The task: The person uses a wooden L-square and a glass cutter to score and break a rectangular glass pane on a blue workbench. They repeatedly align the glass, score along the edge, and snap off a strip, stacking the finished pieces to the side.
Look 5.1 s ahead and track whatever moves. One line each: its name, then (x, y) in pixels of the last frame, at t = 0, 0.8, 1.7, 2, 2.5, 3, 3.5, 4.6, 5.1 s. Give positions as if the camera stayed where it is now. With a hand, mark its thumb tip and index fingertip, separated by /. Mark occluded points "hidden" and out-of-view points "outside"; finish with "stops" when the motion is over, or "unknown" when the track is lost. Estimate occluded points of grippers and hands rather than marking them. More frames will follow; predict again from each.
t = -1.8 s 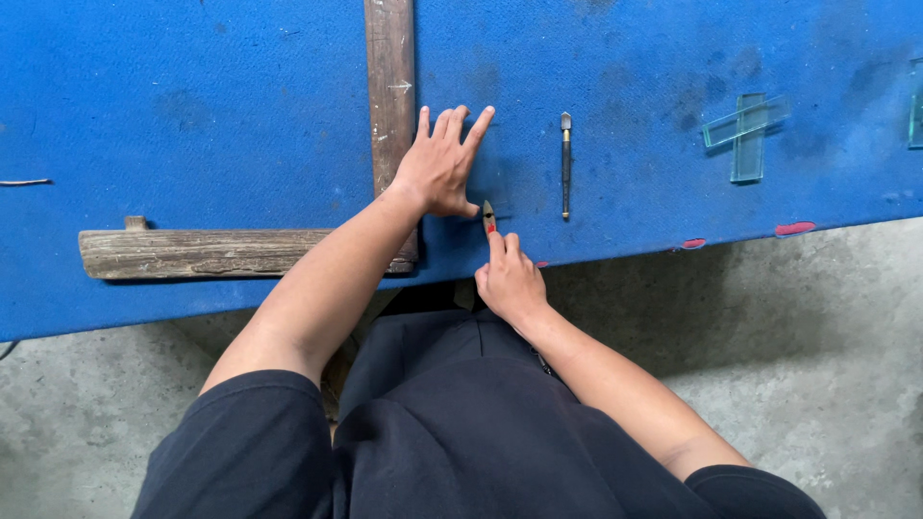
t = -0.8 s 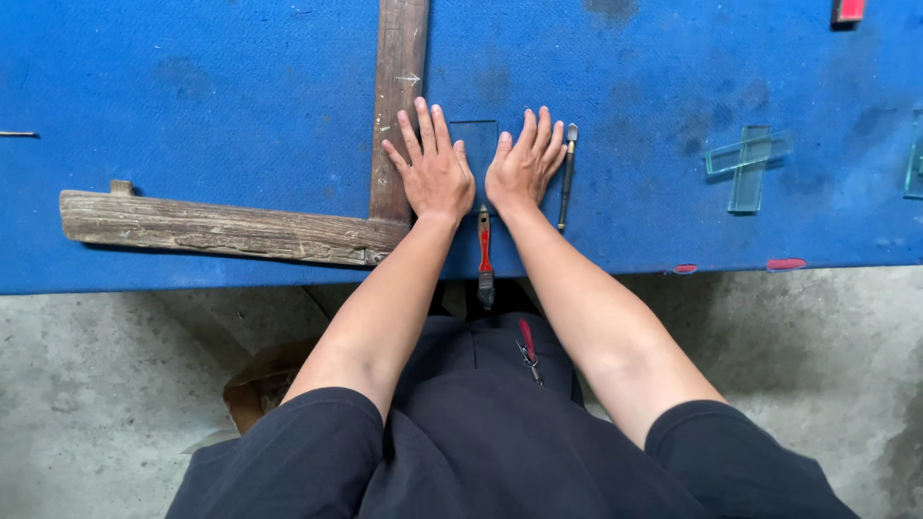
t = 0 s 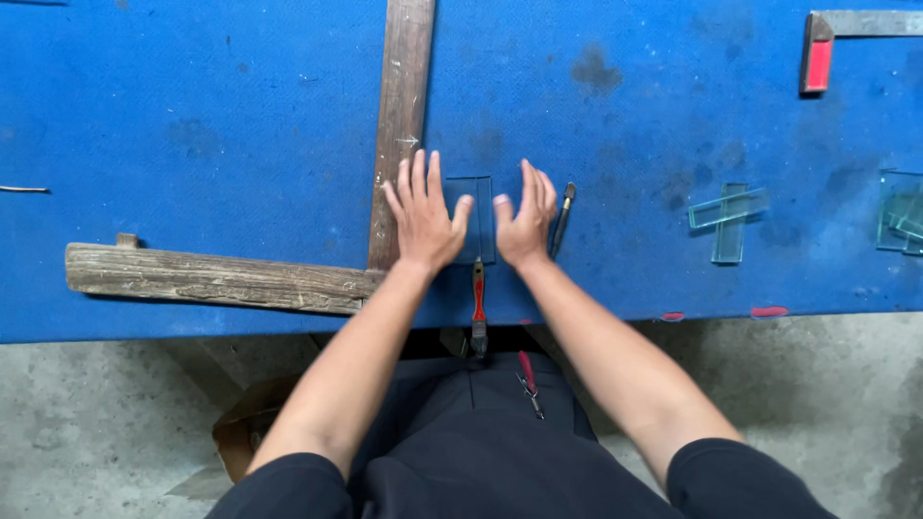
wooden L-square: (394, 185) (394, 185) (394, 185) (394, 185) (394, 185) (394, 185) (388, 182) (192, 81) (192, 81)
small glass pane: (461, 221) (459, 217) (462, 216) (465, 214) (464, 207) (473, 198) (672, 183) hidden hidden
narrow glass strip: (487, 221) (499, 215) (731, 205) stops
left hand: (468, 199)/(433, 154) (456, 267)/(466, 169) (461, 264)/(480, 166) (465, 260)/(495, 162) (487, 248)/(437, 152) (411, 299)/(371, 203) (333, 327)/(329, 259) (274, 350)/(231, 333) outside
right hand: (503, 197)/(522, 163) (502, 262)/(479, 170) (697, 217)/(810, 188) (503, 296)/(506, 290) (487, 267)/(496, 240) (501, 205)/(518, 183) (679, 218)/(688, 220) (477, 219)/(474, 211) outside

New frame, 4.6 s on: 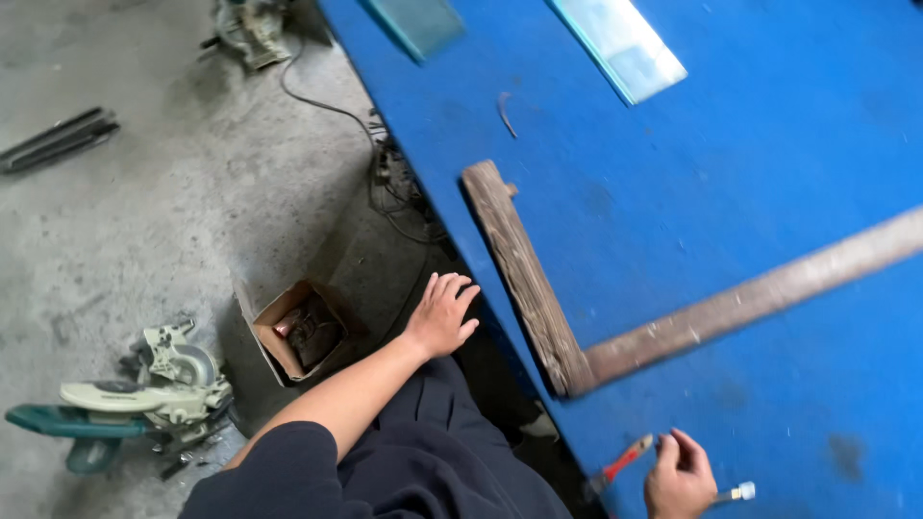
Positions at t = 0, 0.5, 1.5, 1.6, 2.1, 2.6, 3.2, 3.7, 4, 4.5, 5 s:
wooden L-square: (671, 334) (671, 334) (671, 334) (671, 334) (671, 334) (671, 334) (646, 327) (672, 363) (684, 368) (683, 373) (688, 375)
red-handled brush: (617, 466) (617, 466) (617, 466) (617, 466) (617, 466) (617, 466) (617, 466) (617, 466) (617, 466) (644, 471) (650, 473)
larger rectangular glass pane: (421, 23) (421, 23) (441, 28) (446, 34) (475, 35) (614, 208) (718, 465) (723, 469) (672, 381) (645, 373) (645, 373)
left hand: (475, 324)/(476, 289) (401, 57)/(403, 32) (412, 28)/(388, 3) (414, 31)/(391, 6) (448, 3)/outside (557, 152)/(567, 150) (529, 356)/(597, 315) (549, 378)/(599, 361) (560, 392)/(611, 372) (563, 397)/(615, 379) (564, 397)/(614, 379)
right hand: (671, 436)/(673, 430) (459, 92)/(458, 70) (466, 74)/(503, 74) (471, 78)/(500, 86) (522, 76)/(529, 77) (652, 277)/(662, 281) outside outside (679, 439)/(687, 442) (616, 457)/(645, 469) (627, 485)/(644, 485)

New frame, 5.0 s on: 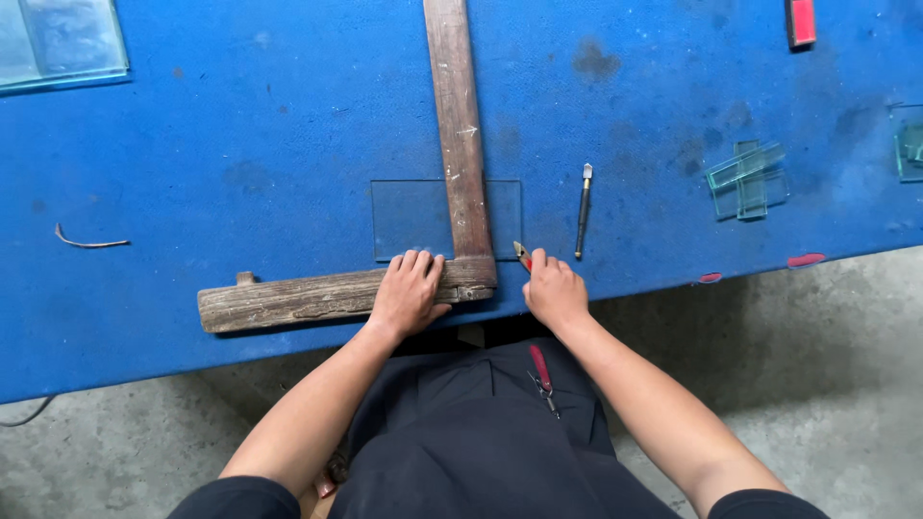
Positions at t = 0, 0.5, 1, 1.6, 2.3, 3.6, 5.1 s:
red-handled brush: (529, 265) (640, 200) stops
left hand: (442, 310)/(440, 258) (448, 311)/(447, 261) (410, 215)/(396, 181) (421, 209)/(405, 181) (475, 224)/(449, 186) (484, 222)/(447, 169) (483, 238)/(459, 195)
right hand: (536, 281)/(540, 268) (632, 220)/(652, 192) (474, 299)/(478, 260) (496, 270)/(505, 236) (509, 219)/(510, 200) (480, 298)/(487, 261) (629, 194)/(643, 184)

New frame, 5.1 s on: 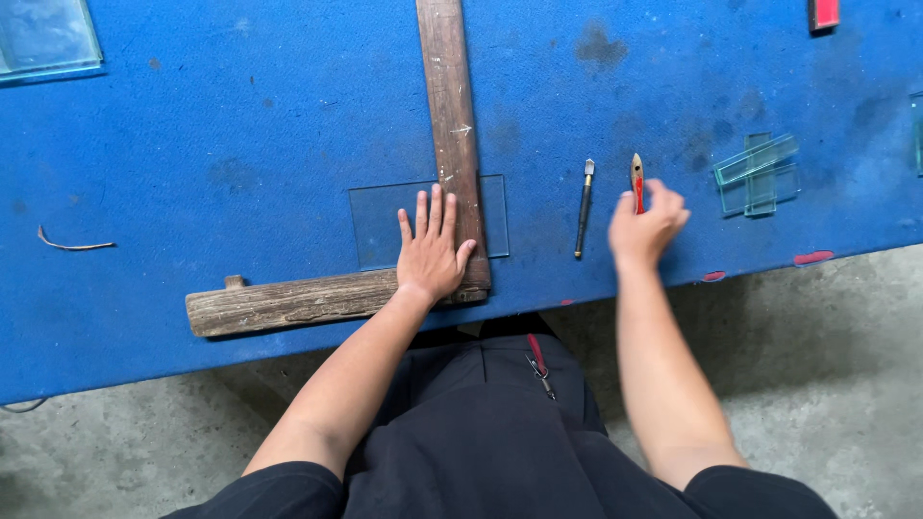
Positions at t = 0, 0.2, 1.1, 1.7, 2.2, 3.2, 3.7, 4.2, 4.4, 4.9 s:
red-handled brush: (639, 200) (640, 193) (568, 187) (523, 235) (604, 227) (651, 193) stops
black glass cutter: (583, 209) (583, 209) (583, 209) (583, 209) (583, 209) (568, 243) (489, 246) (492, 241) (485, 242) (476, 246)
left hand: (476, 242)/(450, 196) (476, 242)/(456, 197) (481, 240)/(460, 193) (481, 241)/(461, 194) (483, 241)/(462, 194) (466, 261)/(459, 184) (466, 259)/(465, 184) (466, 251)/(468, 185) (463, 233)/(470, 182) (464, 240)/(466, 181)
right hand: (630, 194)/(645, 183) (635, 192)/(651, 186) (573, 186)/(586, 185) (521, 237)/(524, 233) (606, 217)/(610, 213) (555, 213)/(562, 195) (492, 204)/(487, 189) (488, 186)/(483, 185) stops

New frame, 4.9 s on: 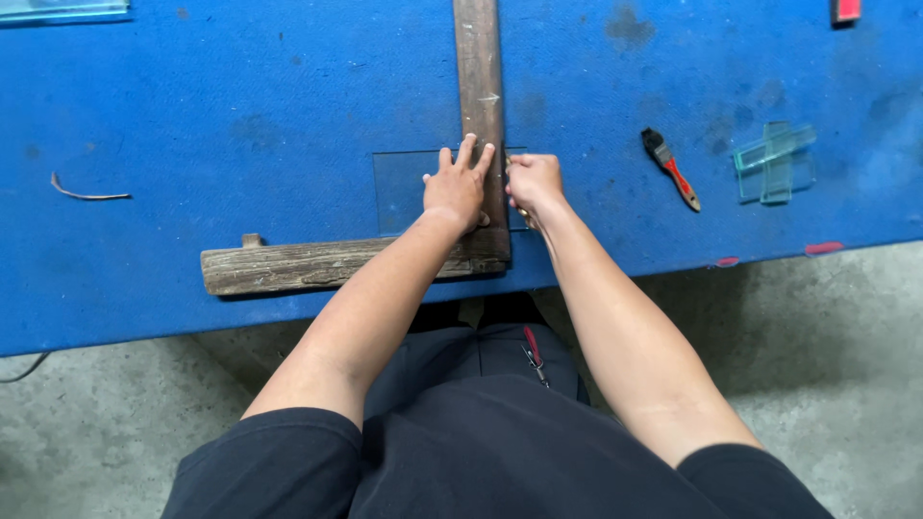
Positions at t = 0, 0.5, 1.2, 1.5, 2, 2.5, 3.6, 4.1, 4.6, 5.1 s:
wooden L-square: (483, 147) (483, 147) (483, 147) (483, 147) (483, 147) (483, 147) (412, 152) (400, 149) stops
red-handled brush: (671, 167) (671, 167) (671, 167) (671, 167) (671, 167) (671, 167) (671, 167) (671, 167) (681, 172) (573, 242)
black glass cutter: (516, 189) (516, 185) (526, 186) (526, 214) (533, 251) (540, 274) (625, 177) (627, 186) (656, 181) (656, 181)
larger rectangular glass pane: (451, 190) (451, 190) (451, 190) (451, 190) (451, 190) (451, 190) (451, 190) (451, 190) (467, 199) (517, 163)
left hand: (485, 210)/(491, 151) (487, 215)/(493, 153) (488, 217)/(492, 150) (489, 212)/(495, 150) (499, 221)/(496, 142) (501, 214)/(499, 134) (361, 284)/(374, 231) (451, 255)/(458, 159) (476, 245)/(505, 154) (535, 214)/(540, 121)
right hand: (512, 167)/(508, 159) (514, 166)/(513, 155) (516, 166)/(513, 165) (518, 196)/(514, 195) (526, 224)/(513, 223) (530, 243)/(515, 241) (605, 193)/(616, 175) (613, 208)/(624, 196) (674, 195)/(683, 176) (577, 246)/(559, 240)

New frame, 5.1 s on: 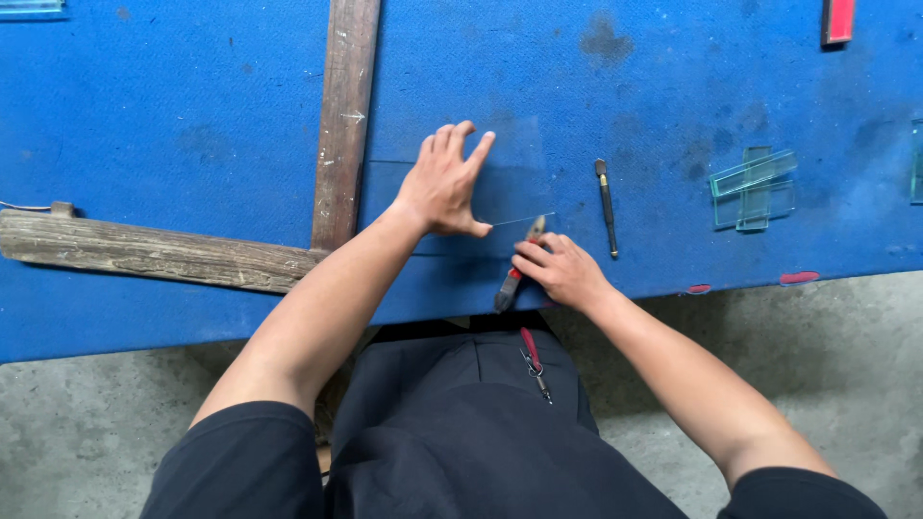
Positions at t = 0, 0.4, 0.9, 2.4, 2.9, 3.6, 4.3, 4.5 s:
wooden L-square: (339, 164) (339, 164) (339, 164) (278, 156) stops
red-handled brush: (519, 265) (520, 259) (495, 252) (488, 257) stops
larger rectangular glass pane: (469, 176) (464, 165) (426, 172) (427, 171) (429, 178) stops
left hand: (485, 232)/(490, 135) (481, 220)/(499, 125) (451, 221)/(461, 129) (288, 219)/(248, 176) (396, 198)/(334, 164) (463, 168)/(442, 124) stops
right hand: (530, 265)/(513, 258) (507, 267)/(507, 252) (483, 259)/(481, 247) (507, 223)/(516, 196) (513, 193)/(513, 200) (510, 194)/(507, 200) (515, 150)/(513, 127) (509, 150)/(506, 128)

